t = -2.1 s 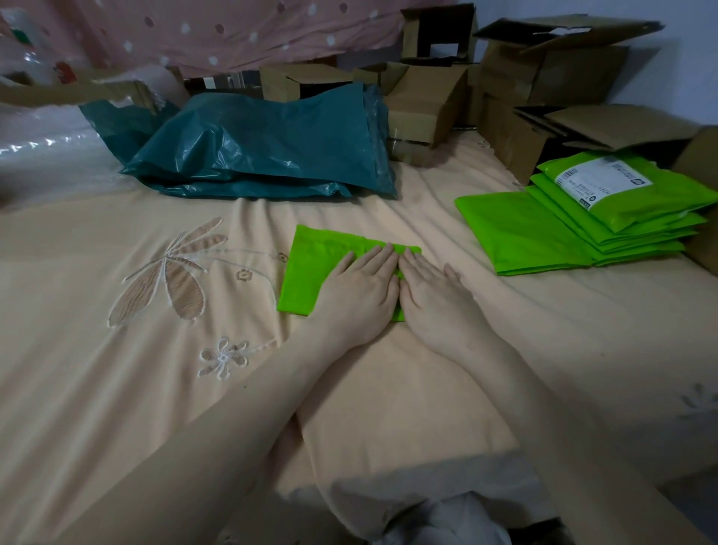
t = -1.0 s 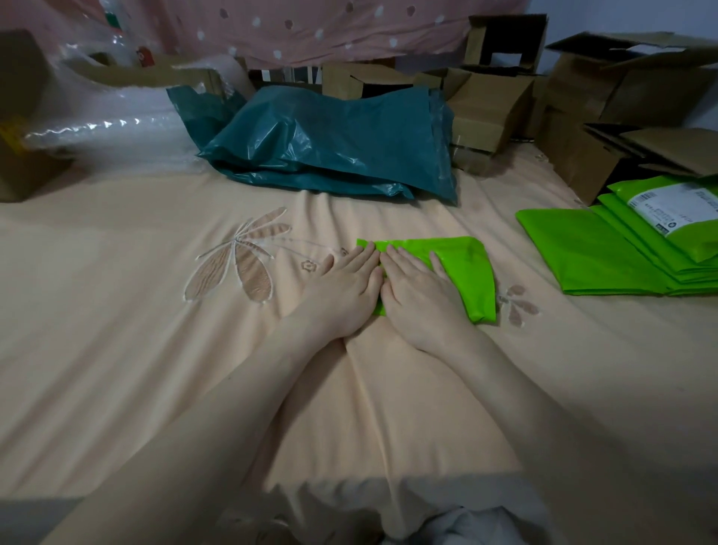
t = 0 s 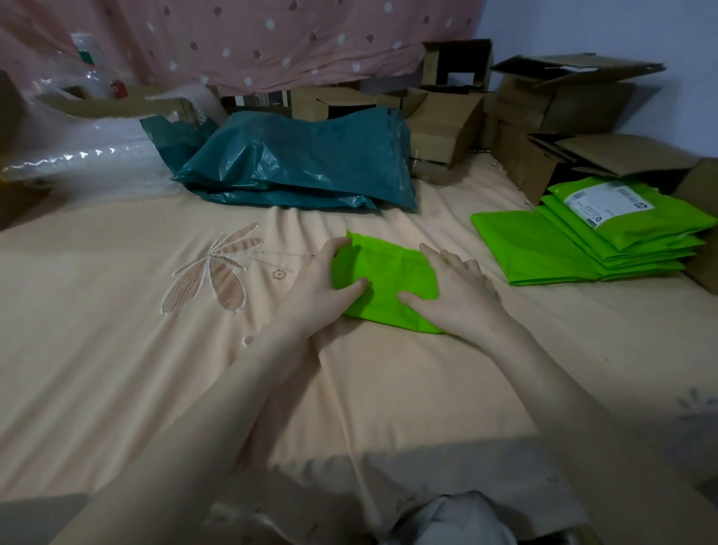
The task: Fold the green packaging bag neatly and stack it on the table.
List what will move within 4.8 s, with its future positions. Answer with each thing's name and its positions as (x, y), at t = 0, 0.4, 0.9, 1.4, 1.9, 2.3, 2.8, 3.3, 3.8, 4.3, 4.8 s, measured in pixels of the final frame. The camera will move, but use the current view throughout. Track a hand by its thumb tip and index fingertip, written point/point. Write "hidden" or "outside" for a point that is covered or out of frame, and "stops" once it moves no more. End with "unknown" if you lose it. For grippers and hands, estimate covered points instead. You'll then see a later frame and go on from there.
bright green packaging bag: (390, 283) (426, 260) (484, 221) (505, 223) (541, 213) (515, 221) (536, 222) (532, 232) (527, 233) (533, 233) (533, 233)
left hand: (364, 278)/(351, 237) (401, 246)/(378, 172) (427, 214)/(426, 222) (448, 238)/(444, 252) (453, 256)/(452, 237) (478, 237)/(483, 221) (520, 233)/(506, 217) (542, 245)/(526, 213) (536, 247)/(527, 212) (504, 224)/(496, 180) (388, 198)/(378, 155)
right hand: (395, 292)/(421, 242) (428, 270)/(468, 216) (512, 226)/(513, 217) (524, 230)/(526, 230) (555, 226)/(554, 222) (552, 217)/(562, 212) (581, 239)/(568, 224) (547, 246)/(547, 219) (531, 244)/(536, 220) (517, 230)/(526, 199) (426, 207)/(431, 165)

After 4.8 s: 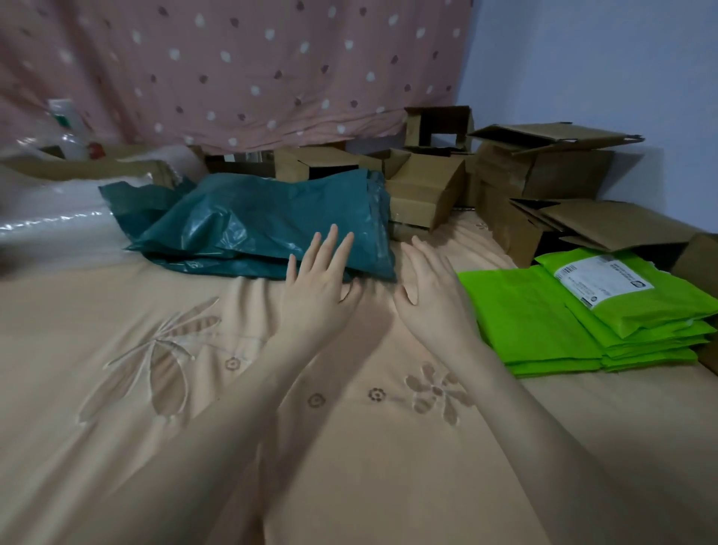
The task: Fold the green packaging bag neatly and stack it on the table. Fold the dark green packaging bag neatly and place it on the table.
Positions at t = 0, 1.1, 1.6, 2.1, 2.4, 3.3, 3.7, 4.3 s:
dark green packaging bag: (269, 220) (267, 221) (269, 221) (255, 239) (231, 245) (225, 315) (220, 320) (270, 352)
left hand: (357, 275)/(347, 228) (330, 260)/(337, 240) (301, 250)/(301, 245) (219, 258)/(203, 229) (180, 284)/(201, 263) (33, 323)/(53, 322) (10, 332)/(29, 341) (77, 357)/(92, 382)
right hand: (400, 284)/(404, 239) (358, 255)/(356, 255) (368, 259)/(361, 211) (339, 298)/(337, 215) (338, 307)/(328, 221) (392, 338)/(373, 302) (388, 300)/(372, 305) (431, 302)/(447, 356)

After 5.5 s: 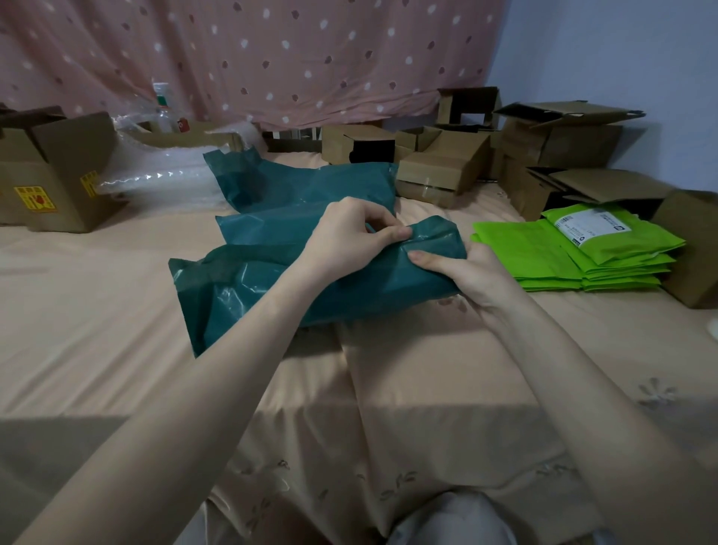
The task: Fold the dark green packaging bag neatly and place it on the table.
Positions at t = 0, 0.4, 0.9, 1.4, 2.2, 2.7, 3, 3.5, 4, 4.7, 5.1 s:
dark green packaging bag: (331, 281) (330, 278) (323, 279) (325, 281) (326, 276) (323, 277) (323, 277) (325, 279) (324, 283) (323, 275) (313, 256)
left hand: (410, 226)/(404, 235) (405, 216)/(403, 226) (421, 219)/(420, 221) (415, 223)/(413, 231) (401, 191)/(390, 228) (389, 209)/(379, 233) (385, 225)/(383, 231) (380, 219)/(379, 229) (396, 222)/(381, 234) (276, 261)/(285, 238) (241, 217)/(232, 220)
right hand: (407, 254)/(413, 247) (401, 248)/(407, 244) (412, 238)/(412, 245) (408, 246)/(410, 251) (415, 238)/(414, 234) (389, 244)/(393, 236) (390, 245)/(393, 241) (390, 255)/(397, 252) (385, 256)/(387, 248) (396, 218)/(394, 205) (382, 204)/(384, 197)

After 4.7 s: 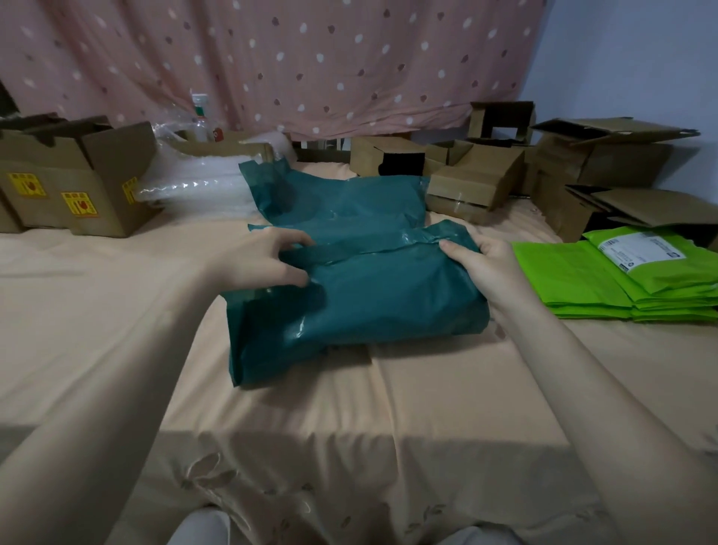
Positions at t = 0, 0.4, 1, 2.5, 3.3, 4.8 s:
dark green packaging bag: (359, 294) (347, 272) (355, 243) (357, 240) (356, 282) (373, 249)
left hand: (314, 278)/(322, 254) (277, 230)/(268, 233) (271, 211)/(278, 217) (237, 237)/(239, 262) (270, 219)/(267, 241) (273, 181)/(282, 181)
right hand: (437, 238)/(434, 224) (419, 222)/(421, 214) (439, 185)/(439, 215) (466, 232)/(467, 233) (430, 220)/(427, 220) (465, 193)/(464, 194)

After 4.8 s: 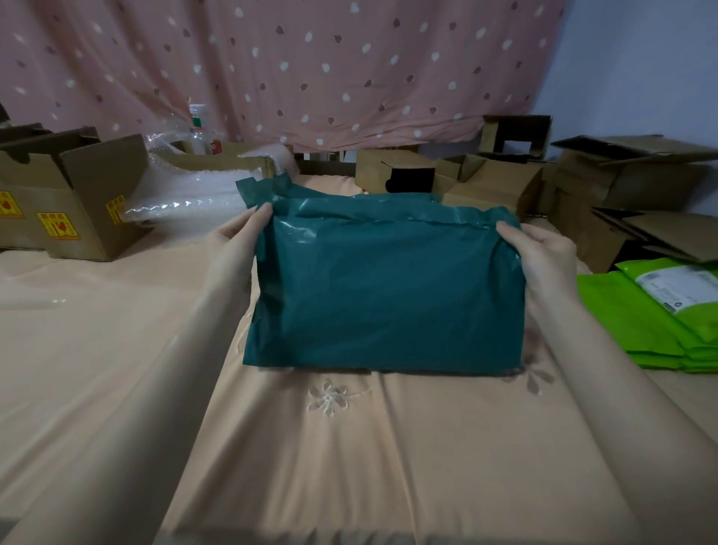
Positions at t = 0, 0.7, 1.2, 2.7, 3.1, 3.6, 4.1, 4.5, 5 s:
dark green packaging bag: (387, 288) (414, 291) (414, 293) (434, 208) (448, 222) (433, 312) (433, 326) (430, 323) (426, 326)
left hand: (272, 209)/(282, 209) (272, 196)/(277, 189) (261, 201)/(262, 188) (488, 273)/(440, 195) (394, 291)/(439, 229) (368, 365)/(420, 311) (409, 399)/(436, 326) (480, 394)/(467, 351) (522, 412)/(499, 371)
right hand: (494, 225)/(493, 226) (546, 238)/(557, 224) (546, 243)/(549, 225) (464, 190)/(458, 196) (466, 244)/(463, 233) (451, 358)/(434, 358) (499, 360)/(475, 354) (518, 400)/(507, 358) (517, 405)/(508, 369)

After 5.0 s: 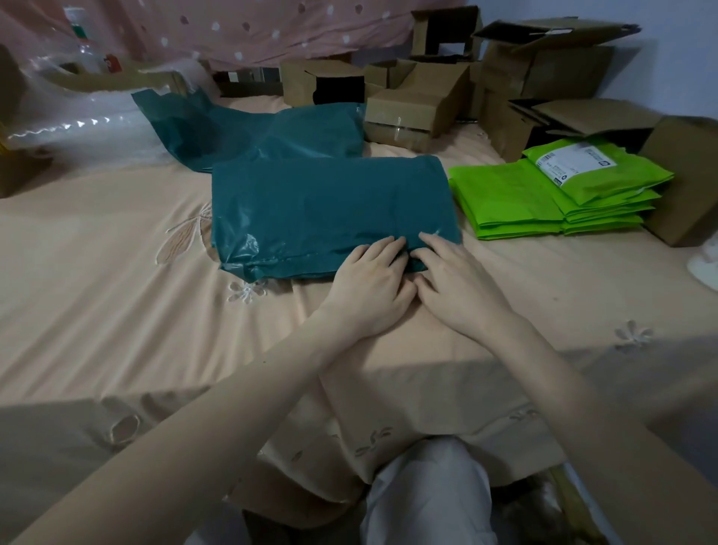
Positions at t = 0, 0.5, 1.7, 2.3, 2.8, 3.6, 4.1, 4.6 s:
dark green packaging bag: (334, 216) (333, 223) (340, 220) (330, 228) (339, 228) (338, 227) (328, 225) (351, 222)
left hand: (413, 273)/(405, 251) (408, 282)/(410, 251) (316, 289)/(317, 253) (218, 276)/(219, 242) (224, 263)/(223, 235) (225, 269)/(223, 249) (292, 263)/(286, 269) (353, 213)/(324, 198)
right hand: (418, 275)/(414, 249) (412, 277)/(408, 245) (322, 289)/(319, 253) (238, 284)/(230, 240) (231, 274)/(234, 238) (242, 271)/(235, 226) (351, 194)/(356, 161) (366, 208)/(386, 173)

